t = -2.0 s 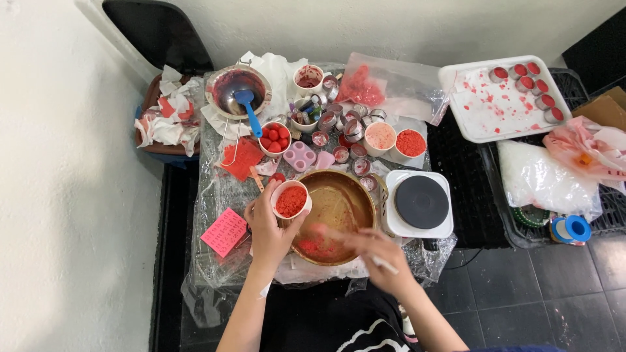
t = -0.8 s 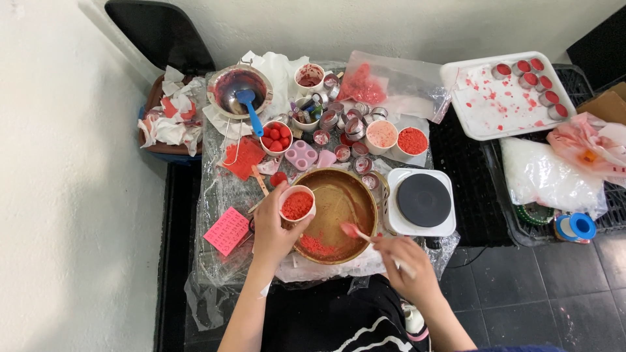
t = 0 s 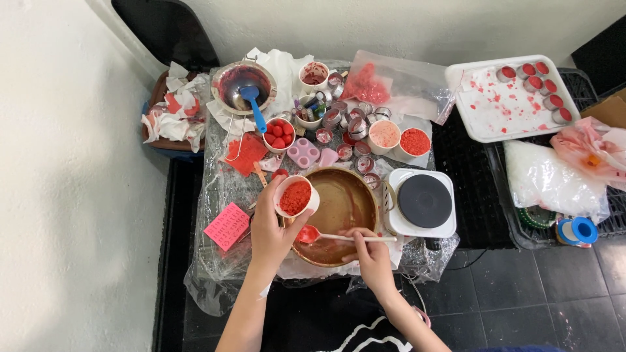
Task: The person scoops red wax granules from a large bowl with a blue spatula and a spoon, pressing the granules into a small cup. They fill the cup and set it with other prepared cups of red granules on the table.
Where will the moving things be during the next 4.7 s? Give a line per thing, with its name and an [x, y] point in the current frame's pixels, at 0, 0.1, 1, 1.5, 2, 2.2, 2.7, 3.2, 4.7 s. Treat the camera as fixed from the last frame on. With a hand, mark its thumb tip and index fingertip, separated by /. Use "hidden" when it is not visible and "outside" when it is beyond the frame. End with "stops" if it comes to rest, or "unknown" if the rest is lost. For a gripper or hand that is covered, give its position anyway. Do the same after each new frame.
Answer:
long white plastic spoon: [344, 238] [342, 235] [344, 229] [345, 212] [351, 219] [353, 233] [361, 218] [362, 226] [350, 254]
left hand: [311, 210]/[279, 177] [309, 211]/[276, 179] [307, 220]/[275, 180] [307, 215]/[274, 177] [310, 220]/[276, 178] [310, 219]/[275, 179] [311, 223]/[278, 183] [312, 223]/[279, 183] [313, 216]/[279, 176]
right hand: [356, 233]/[346, 236] [355, 230]/[343, 233] [351, 236]/[342, 231] [347, 213]/[339, 213] [352, 221]/[340, 225] [360, 233]/[357, 243] [368, 217]/[355, 223] [370, 225]/[357, 233] [369, 252]/[354, 252]

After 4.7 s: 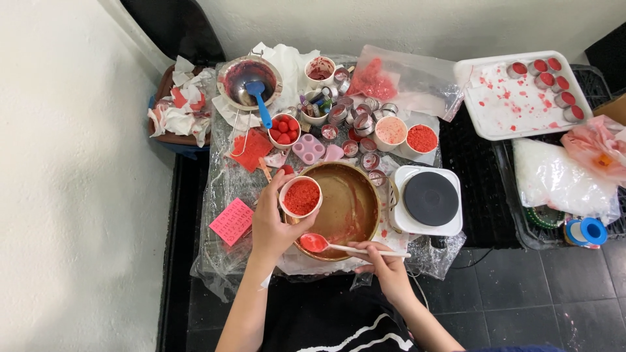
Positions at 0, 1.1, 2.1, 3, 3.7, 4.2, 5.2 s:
white paper cup of red wax granules: [300, 197] [302, 198] [304, 201] [304, 199] [293, 199] [314, 205] [333, 155]
long white plastic spoon: [353, 249] [373, 224] [367, 233] [356, 253] [383, 225] [366, 235] [416, 235]
left hand: [316, 211]/[282, 171] [315, 214]/[284, 172] [318, 215]/[287, 175] [319, 214]/[287, 173] [307, 212]/[275, 172] [325, 221]/[302, 179] [343, 171]/[329, 116]
right hand: [372, 247]/[358, 247] [380, 231]/[372, 228] [372, 242]/[358, 237] [368, 255]/[357, 256] [401, 225]/[388, 226] [375, 247]/[366, 238] [429, 242]/[418, 236]

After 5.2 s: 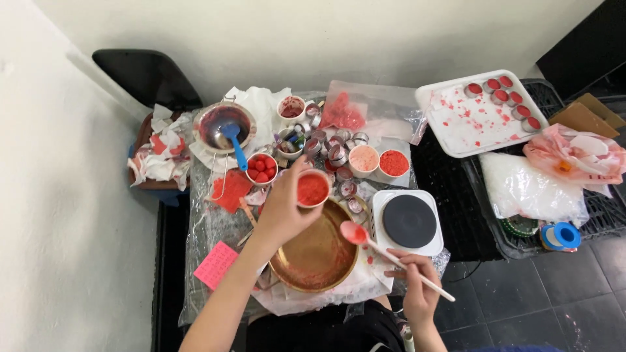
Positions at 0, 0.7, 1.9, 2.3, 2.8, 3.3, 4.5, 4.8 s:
white paper cup of red wax granules: [311, 189] [364, 159] stops
long white plastic spoon: [396, 260] [401, 238] [235, 144] stops
left hand: [321, 204]/[300, 155] [363, 174]/[357, 129] [294, 235]/[293, 231] [342, 279]/[333, 242] [279, 260]/[283, 253] [286, 257]/[287, 252] [278, 268]/[255, 241] [270, 257]/[253, 234]
right hand: [413, 264]/[402, 259] [419, 241]/[408, 239] [327, 221]/[314, 212] [353, 206]/[316, 214] [319, 247]/[322, 245] [318, 253]/[314, 246] [349, 227]/[348, 206] [349, 227]/[350, 204]

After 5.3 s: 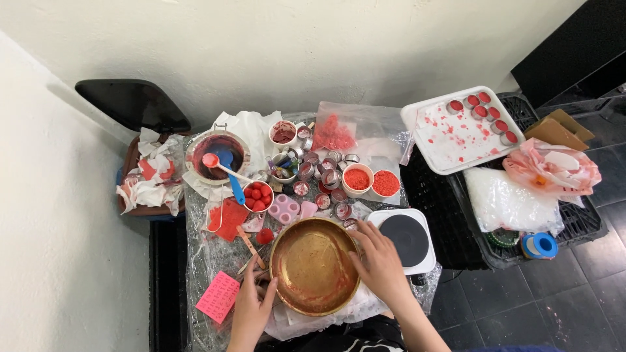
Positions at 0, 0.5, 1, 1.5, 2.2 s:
left hand: [275, 281]/[254, 256] [299, 276]/[290, 277] [340, 296]/[323, 251] [297, 274]/[298, 239] [299, 277]/[301, 252]
right hand: [350, 253]/[352, 231] [326, 271]/[326, 261] [342, 238]/[307, 246] [334, 262]/[324, 244] [343, 258]/[324, 239]

